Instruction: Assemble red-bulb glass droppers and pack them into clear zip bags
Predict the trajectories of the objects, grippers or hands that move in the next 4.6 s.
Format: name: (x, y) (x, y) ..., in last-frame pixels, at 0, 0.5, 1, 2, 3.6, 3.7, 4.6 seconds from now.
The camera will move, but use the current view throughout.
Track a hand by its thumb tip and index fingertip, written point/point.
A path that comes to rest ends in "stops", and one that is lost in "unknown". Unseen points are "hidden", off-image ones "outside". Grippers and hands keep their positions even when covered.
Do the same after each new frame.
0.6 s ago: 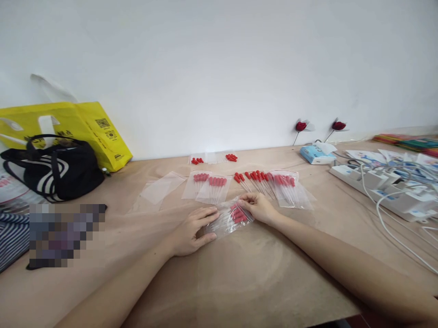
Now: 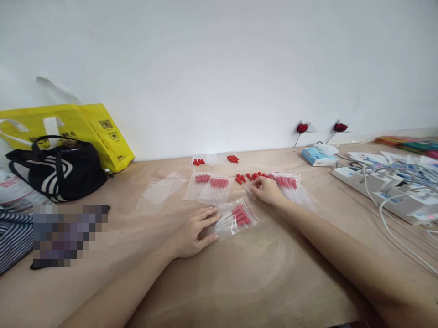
clear zip bag of red-bulb droppers: (233, 219) (234, 219) (233, 219) (233, 219) (229, 218) (228, 218) (221, 219)
red-bulb glass dropper: (249, 187) (251, 186) (256, 193) (248, 198) hidden hidden hidden
left hand: (217, 237)/(222, 217) (217, 237)/(222, 217) (216, 237)/(223, 217) (218, 236)/(222, 213) (217, 236)/(222, 213) (217, 236)/(221, 213) (216, 203)/(214, 204)
right hand: (253, 189)/(254, 190) (243, 183)/(249, 184) (254, 191)/(268, 175) (249, 192)/(250, 200) unknown

